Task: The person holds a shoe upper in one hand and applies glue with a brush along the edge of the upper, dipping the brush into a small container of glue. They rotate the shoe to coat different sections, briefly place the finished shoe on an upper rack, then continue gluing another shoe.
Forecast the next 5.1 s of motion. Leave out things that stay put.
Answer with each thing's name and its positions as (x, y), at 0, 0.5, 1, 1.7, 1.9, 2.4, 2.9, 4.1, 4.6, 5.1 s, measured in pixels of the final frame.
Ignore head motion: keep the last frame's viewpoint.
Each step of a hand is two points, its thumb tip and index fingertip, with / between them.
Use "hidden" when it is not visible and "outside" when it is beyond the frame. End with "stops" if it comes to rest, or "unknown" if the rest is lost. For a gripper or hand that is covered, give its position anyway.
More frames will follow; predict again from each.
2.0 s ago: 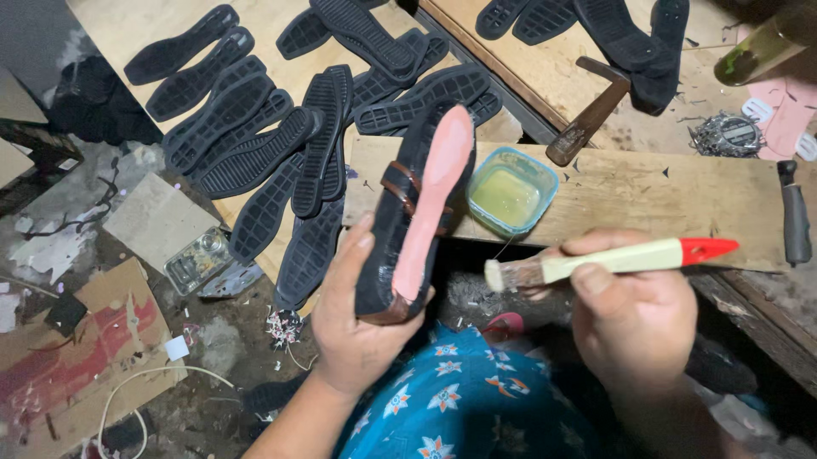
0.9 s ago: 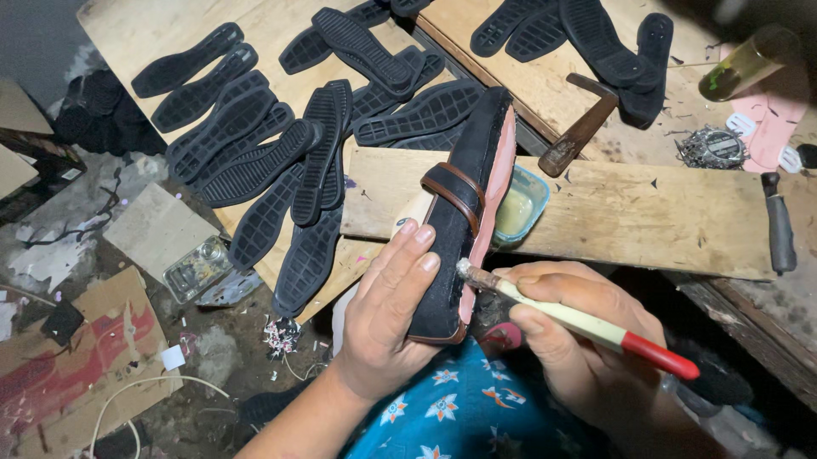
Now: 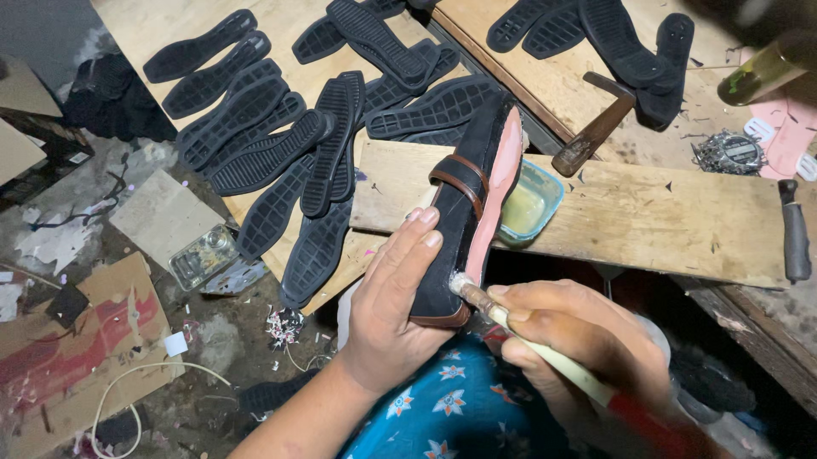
black loafer with brown strap and pink underside: (468, 210) (474, 217) (475, 219) (479, 226) (489, 230) (502, 247) (505, 259) (486, 270) (485, 273) (478, 274)
cream brush with red handle tip: (568, 367) (589, 359) (585, 361) (584, 368) (590, 360) (588, 350) (592, 348) (562, 347) (569, 322) (577, 318)
left hand: (473, 300)/(436, 235) (472, 297)/(436, 228) (476, 302)/(441, 232) (467, 311)/(436, 227) (474, 312)/(438, 226) (487, 330)/(452, 230) (485, 331)/(464, 242) (483, 325)/(469, 252) (480, 323)/(471, 254) (475, 322)/(473, 262)
right hand: (509, 349)/(517, 316) (526, 343)/(539, 311) (524, 339)/(531, 309) (525, 354)/(532, 329) (533, 344)/(546, 319) (526, 334)/(537, 310) (527, 328)/(536, 310) (513, 327)/(516, 302) (524, 315)/(523, 295) (531, 316)/(529, 295)

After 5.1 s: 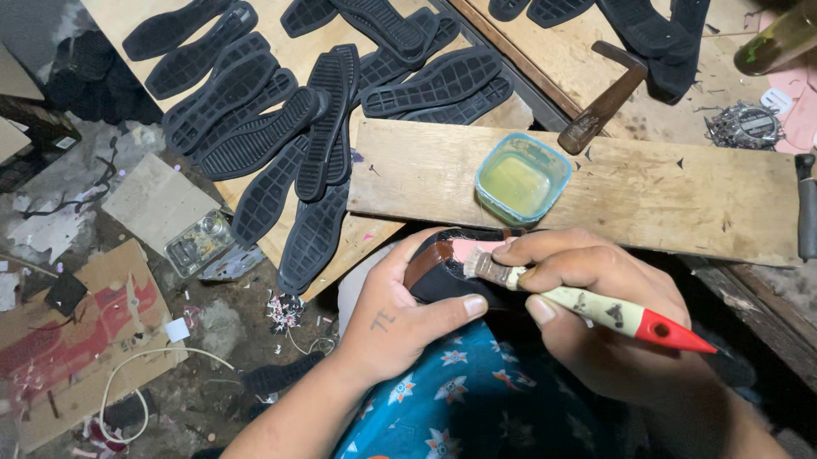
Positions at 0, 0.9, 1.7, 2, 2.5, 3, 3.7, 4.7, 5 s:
black loafer with brown strap and pink underside: (483, 259) (485, 220) (473, 215) (474, 221) (478, 232) (376, 251) (400, 256) (421, 263) (421, 264)
cream brush with red handle tip: (587, 305) (622, 325) (597, 358) (594, 359) (601, 362) (765, 256) (608, 246) (577, 277) (568, 287)
left hand: (479, 308)/(476, 246) (486, 312)/(459, 248) (481, 303)/(452, 235) (480, 305)/(453, 235) (478, 311)/(452, 237) (287, 205)/(339, 184) (359, 256)/(404, 209) (405, 317)/(383, 205) (405, 320)/(383, 207)
right hand: (538, 302)/(537, 281) (558, 313)/(572, 287) (536, 340)/(544, 318) (534, 346)/(544, 326) (532, 344)/(545, 327) (771, 271)/(763, 240) (559, 246)/(573, 215) (528, 253)/(557, 232) (517, 264)/(547, 238)

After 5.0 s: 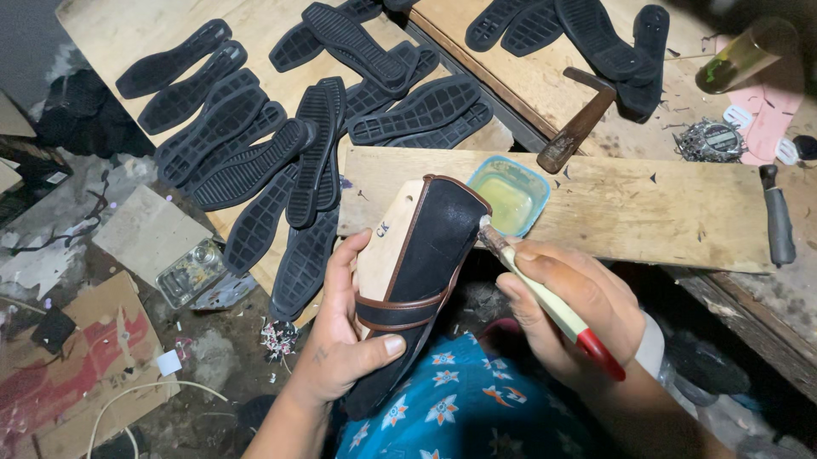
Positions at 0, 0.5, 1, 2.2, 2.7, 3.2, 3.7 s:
cream brush with red handle tip: (551, 302) (533, 308) (518, 308) (500, 327) (514, 321) (526, 304) (540, 287)
left hand: (397, 341)/(372, 231) (393, 339)/(369, 232) (393, 336)/(372, 234) (390, 321)/(382, 233) (390, 324)/(378, 230) (397, 326)/(379, 229) (395, 332)/(379, 232)
right hand: (502, 281)/(528, 256) (490, 286)/(512, 262) (482, 290)/(497, 268) (475, 319)/(474, 288) (475, 322)/(482, 291) (491, 314)/(492, 289) (505, 297)/(499, 279)

